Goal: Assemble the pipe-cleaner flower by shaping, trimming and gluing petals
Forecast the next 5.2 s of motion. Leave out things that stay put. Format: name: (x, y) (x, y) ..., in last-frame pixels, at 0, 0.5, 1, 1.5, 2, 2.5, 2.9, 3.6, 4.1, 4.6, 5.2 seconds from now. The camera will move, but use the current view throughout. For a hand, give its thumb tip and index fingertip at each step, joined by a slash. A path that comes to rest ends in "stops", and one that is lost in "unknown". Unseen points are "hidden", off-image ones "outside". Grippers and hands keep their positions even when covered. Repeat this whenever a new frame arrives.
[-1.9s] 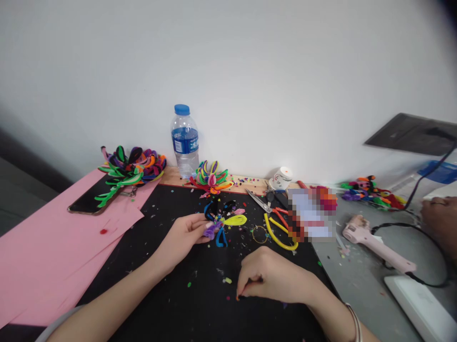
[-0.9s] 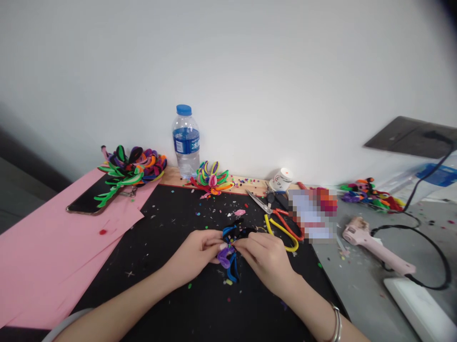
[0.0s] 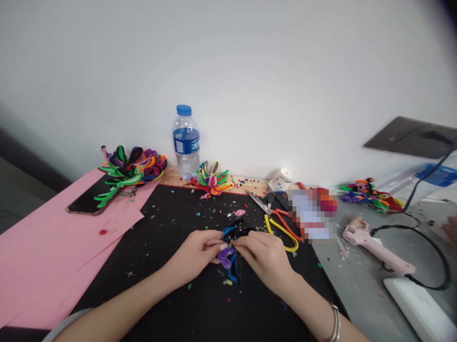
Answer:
multicolored pipe-cleaner flower with a yellow petal: (231, 247) (223, 226) (221, 222) (231, 243) (232, 245) stops
left hand: (231, 247)/(237, 243) (217, 227)/(220, 227) (215, 224)/(218, 226) (227, 243)/(233, 242) (229, 245)/(235, 242) (230, 246)/(234, 247) (230, 245)/(233, 249) (231, 247)/(237, 245) stops
right hand: (240, 244)/(237, 246) (259, 236)/(256, 237) (238, 271)/(232, 278) (249, 240)/(244, 241) (243, 245)/(239, 244) (243, 245)/(239, 245) (245, 245)/(241, 244) (244, 247)/(238, 247) (243, 248)/(237, 246) stops

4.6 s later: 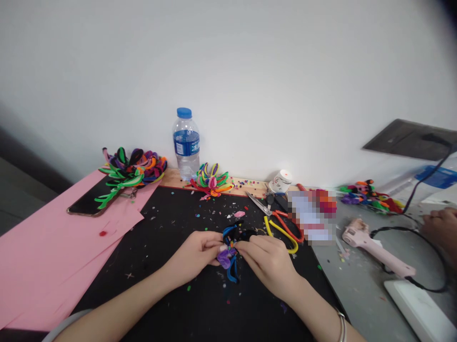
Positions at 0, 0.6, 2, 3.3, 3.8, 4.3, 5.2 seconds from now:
multicolored pipe-cleaner flower with a yellow petal: (231, 248) (230, 249) (229, 230) (229, 230) (229, 229) (232, 230) (224, 232)
pink hot glue gun: (374, 248) (374, 248) (374, 248) hidden (386, 233) (361, 216) (255, 235)
left hand: (231, 248)/(237, 246) (230, 249)/(237, 245) (223, 232)/(224, 231) (224, 235)/(227, 231) (225, 235)/(227, 234) (224, 235)/(229, 227) (222, 242)/(227, 228)
right hand: (242, 251)/(236, 247) (241, 252)/(234, 249) (266, 221)/(263, 221) unknown

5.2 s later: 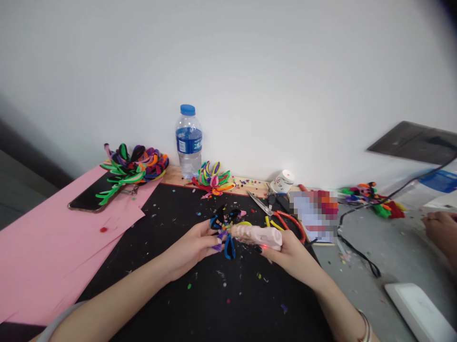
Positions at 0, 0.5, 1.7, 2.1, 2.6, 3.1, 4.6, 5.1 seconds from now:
right hand: (262, 251)/(267, 253) (261, 250)/(262, 253) (261, 251)/(258, 250) (262, 251)/(260, 253) (264, 248)/(265, 251) (264, 247)/(269, 252) (265, 246)/(274, 254) (265, 249)/(261, 250)

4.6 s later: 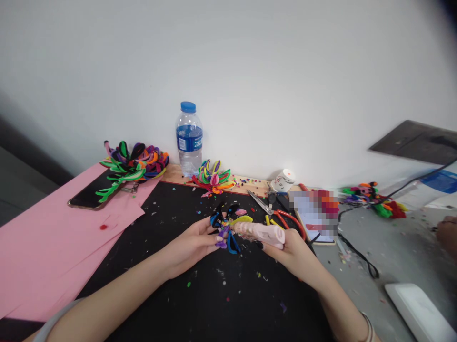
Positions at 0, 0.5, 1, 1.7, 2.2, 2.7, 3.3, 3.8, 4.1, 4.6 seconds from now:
multicolored pipe-cleaner flower with a yellow petal: (226, 228) (226, 226) (227, 227) (229, 230) (228, 230) (228, 230) (228, 230) (227, 231) (225, 228) (218, 222)
pink hot glue gun: (261, 233) (259, 234) (260, 235) (260, 235) (261, 234) (260, 236) (260, 235) (261, 233) (268, 230) (329, 215)
left hand: (224, 240)/(231, 219) (223, 240)/(230, 220) (223, 241)/(231, 218) (227, 242)/(235, 221) (225, 241)/(233, 222) (226, 241)/(233, 223) (226, 241)/(233, 223) (225, 241)/(233, 225) (223, 239)/(229, 226) (218, 232)/(222, 223)
right hand: (265, 245)/(274, 253) (265, 247)/(261, 249) (265, 248)/(265, 253) (265, 247)/(260, 248) (265, 246)/(271, 252) (264, 248)/(270, 253) (264, 246)/(266, 251) (264, 244)/(266, 248) (270, 243)/(270, 246) (318, 227)/(322, 241)

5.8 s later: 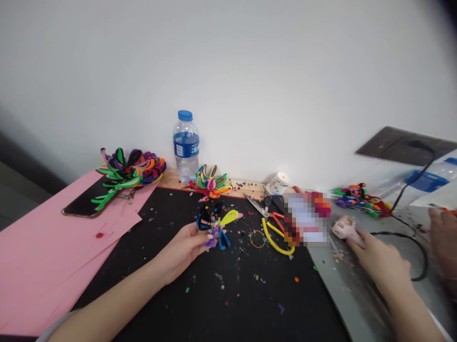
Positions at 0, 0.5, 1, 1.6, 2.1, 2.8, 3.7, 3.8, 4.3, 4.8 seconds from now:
multicolored pipe-cleaner flower with a yellow petal: (216, 226) (216, 226) (220, 229) (222, 231) (226, 238) stops
tiny orange bead: (296, 279) (296, 279) (295, 273) (292, 268) (265, 257) (225, 239) (225, 238) (225, 238) (224, 238) hidden
left hand: (216, 236)/(219, 227) (216, 236)/(219, 227) (218, 239)/(221, 230) (220, 242)/(223, 233) (226, 251)/(233, 237) (228, 256)/(236, 243) (229, 254)/(237, 240) (229, 254)/(237, 239) (228, 254)/(236, 238) (227, 250)/(235, 238)
right hand: (348, 237)/(352, 238) (307, 276)/(300, 277) (304, 277)/(296, 274) (299, 265)/(296, 270) (247, 235)/(241, 238) (238, 239)/(231, 239) (241, 243)/(231, 237) (240, 246)/(231, 239) (236, 246)/(229, 240) (245, 240)/(235, 238)

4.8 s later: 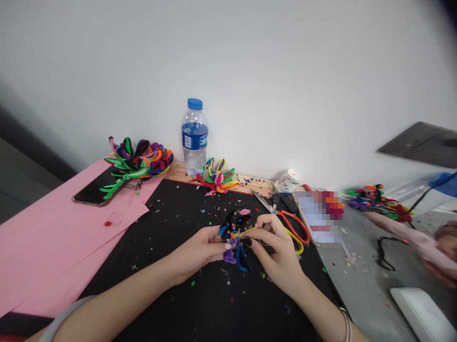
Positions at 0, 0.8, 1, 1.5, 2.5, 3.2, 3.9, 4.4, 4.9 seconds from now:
multicolored pipe-cleaner flower with a yellow petal: (235, 238) (223, 219) (221, 217) (222, 217) (222, 219) (222, 218) (223, 222) (227, 228) (232, 235)
left hand: (236, 247)/(244, 236) (221, 228)/(225, 221) (219, 225)/(223, 219) (220, 227)/(222, 221) (220, 228)/(223, 221) (220, 229)/(224, 220) (223, 231)/(226, 223) (226, 237)/(229, 227) (231, 244)/(238, 229)
right hand: (254, 238)/(244, 236) (273, 219)/(276, 228) (273, 221)/(280, 225) (276, 225)/(275, 217) (274, 217)/(277, 218) (280, 215)/(275, 210) (264, 212)/(260, 210) (273, 214)/(267, 211) (251, 239)/(245, 235)

